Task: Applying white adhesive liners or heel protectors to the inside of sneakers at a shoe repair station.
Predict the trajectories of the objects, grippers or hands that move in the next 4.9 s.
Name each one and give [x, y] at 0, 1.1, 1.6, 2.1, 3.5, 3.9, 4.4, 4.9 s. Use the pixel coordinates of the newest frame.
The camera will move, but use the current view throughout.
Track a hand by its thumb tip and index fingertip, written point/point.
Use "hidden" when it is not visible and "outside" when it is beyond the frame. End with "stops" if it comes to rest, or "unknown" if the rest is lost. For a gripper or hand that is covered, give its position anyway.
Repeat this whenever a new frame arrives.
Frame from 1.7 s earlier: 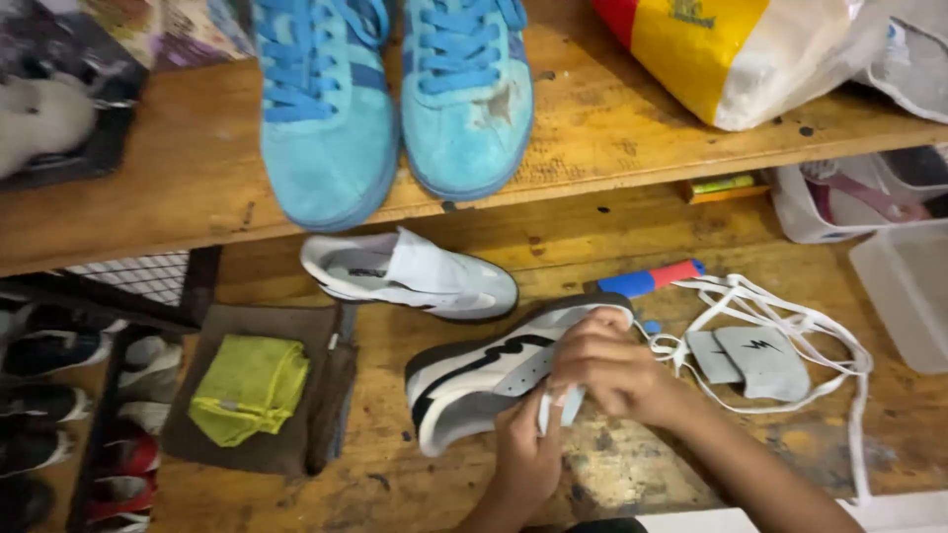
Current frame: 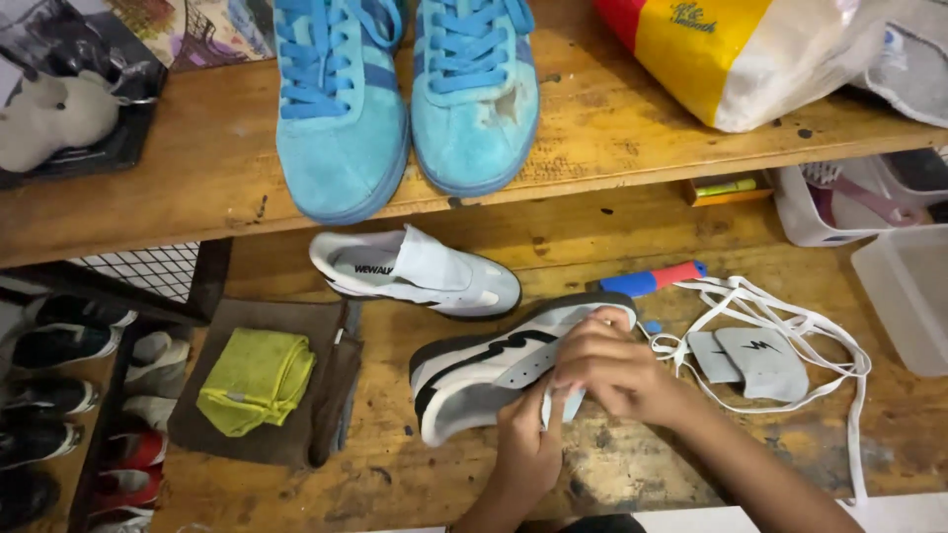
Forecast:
right hand: [576, 368]/[559, 387] [586, 355]/[568, 374] [574, 415]/[577, 426] [553, 440]/[548, 436] [561, 472]/[558, 457] [584, 414]/[582, 436] [584, 357]/[572, 356] [576, 382]/[558, 400]

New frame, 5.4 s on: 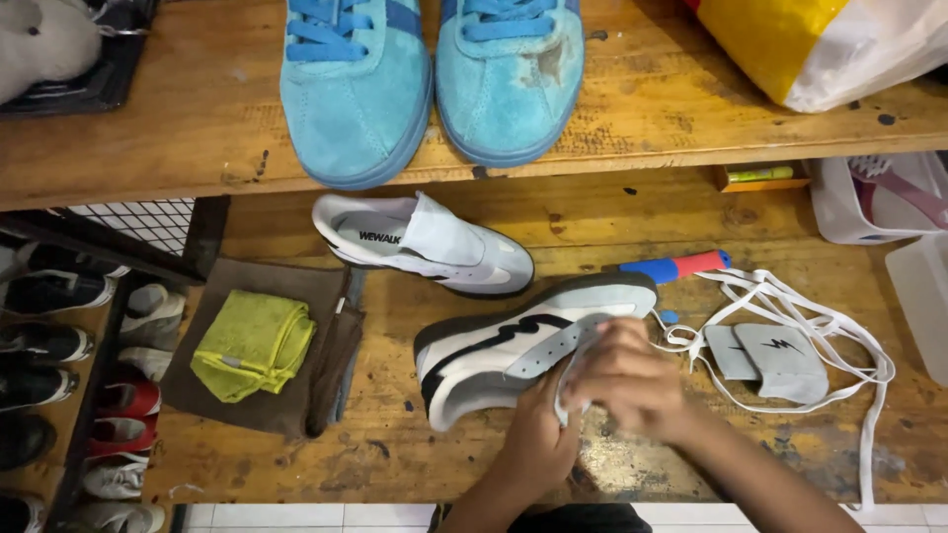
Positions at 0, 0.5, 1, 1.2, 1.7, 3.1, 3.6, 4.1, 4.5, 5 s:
left hand: [579, 385]/[594, 368] [584, 379]/[594, 351] [578, 387]/[594, 360] [576, 386]/[589, 352] [547, 384]/[566, 396] [590, 393]/[614, 373] [582, 392]/[587, 403] [584, 392]/[603, 367] [581, 389]/[596, 378] [581, 390]/[592, 346]
right hand: [584, 379]/[569, 394] [604, 349]/[581, 372] [597, 359]/[581, 373] [584, 376]/[568, 392] [594, 337]/[588, 344] [594, 370]/[570, 391] [584, 382]/[574, 387] [598, 362]/[581, 374] [590, 377]/[572, 387] [605, 352]/[585, 375]

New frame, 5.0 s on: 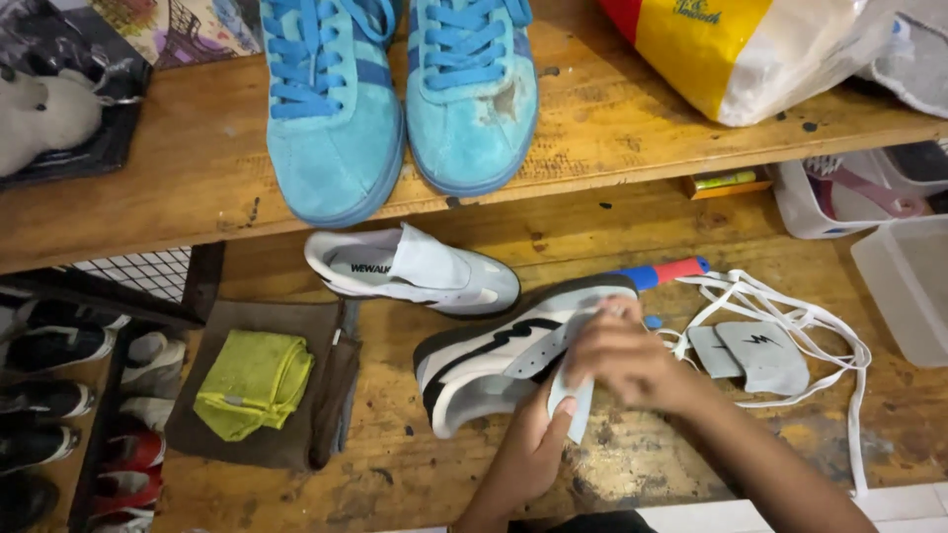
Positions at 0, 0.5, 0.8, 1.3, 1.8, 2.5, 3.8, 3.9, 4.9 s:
grey and white sneaker with black stripe: [521, 354] [523, 350] [520, 353] [522, 354] [526, 350] [528, 346] [521, 386] stops
left hand: [571, 398]/[580, 355] [570, 401]/[582, 374] [573, 397]/[582, 355] [571, 404]/[577, 409] [568, 391]/[579, 350] [571, 388]/[586, 390] [543, 354]/[561, 376] [539, 352]/[566, 367] [538, 350]/[546, 380]
right hand: [590, 359]/[572, 382] [584, 364]/[568, 380] [590, 343]/[575, 362] [576, 384]/[558, 402] [622, 350]/[610, 348] [600, 400]/[576, 398] [576, 372]/[559, 366] [576, 371]/[558, 369] [584, 397]/[544, 389]

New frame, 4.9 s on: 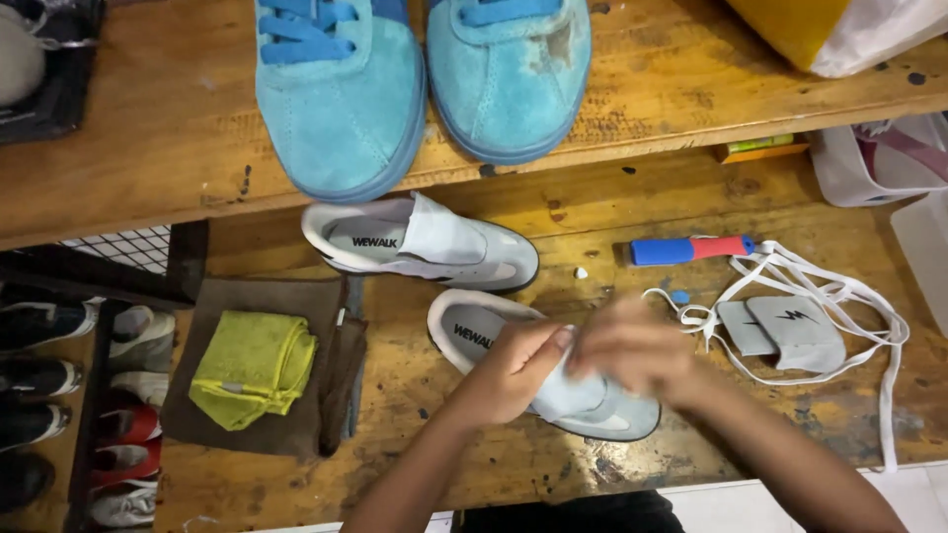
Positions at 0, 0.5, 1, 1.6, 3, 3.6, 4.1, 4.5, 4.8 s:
left hand: [565, 332]/[573, 364] [559, 329]/[577, 359] [563, 330]/[577, 365] [568, 320]/[578, 354] [555, 324]/[585, 338] [561, 325]/[594, 312] [558, 335]/[589, 333] [558, 332]/[583, 342] [559, 329]/[583, 348]
right hand: [623, 388]/[574, 375] [621, 411]/[574, 390] [636, 374]/[593, 363] [619, 390]/[573, 369] [594, 383]/[565, 370] [597, 366]/[567, 366] [595, 377]/[572, 374] [604, 364]/[579, 357] [594, 391]/[570, 379]

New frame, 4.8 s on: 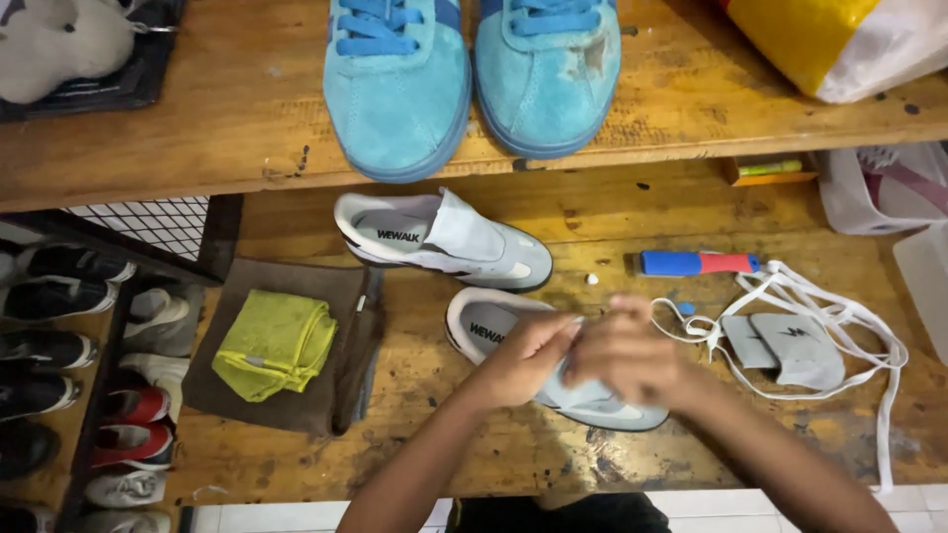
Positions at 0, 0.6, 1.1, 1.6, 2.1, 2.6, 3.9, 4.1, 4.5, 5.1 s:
left hand: [567, 332]/[589, 351] [573, 329]/[565, 356] [575, 335]/[580, 354] [572, 338]/[599, 341] [571, 344]/[586, 359] [573, 340]/[584, 358] [570, 332]/[568, 365] [566, 332]/[578, 359] stops
right hand: [598, 386]/[576, 376] [614, 334]/[612, 344] [623, 390]/[584, 376] [625, 386]/[585, 373] [607, 412]/[569, 395] [618, 395]/[583, 382] [607, 343]/[604, 351] [605, 344]/[600, 349] [598, 365]/[588, 370] [610, 379]/[581, 378]

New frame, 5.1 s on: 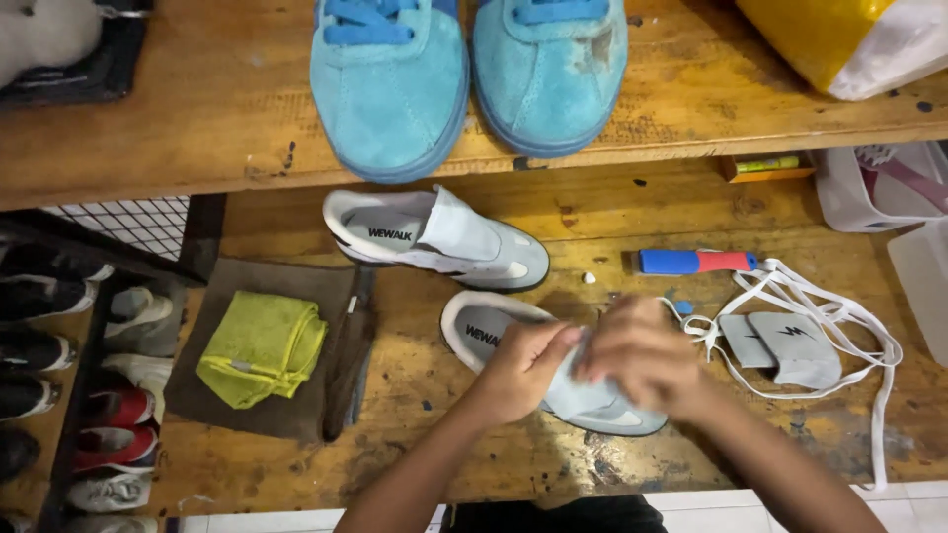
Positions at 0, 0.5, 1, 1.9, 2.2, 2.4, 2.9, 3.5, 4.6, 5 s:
small brown eraser stick: hidden hidden hidden hidden hidden [604, 355] [653, 301] [653, 336] [615, 354] [650, 295]
left hand: [570, 328]/[586, 357] [580, 341]/[599, 367] [597, 357]/[583, 375] [581, 331]/[565, 366] [583, 331]/[571, 370] [582, 331]/[573, 368] [575, 333]/[565, 367] [579, 335]/[574, 367] [588, 349]/[585, 350] [621, 448]/[579, 417]
right hand: [616, 382]/[585, 379] [628, 364]/[604, 367] [615, 355]/[611, 363] [626, 397]/[590, 397] [613, 377]/[598, 386] [621, 361]/[603, 371] [662, 300]/[649, 287] [671, 311]/[639, 308] [628, 343]/[625, 331] [674, 280]/[666, 277]

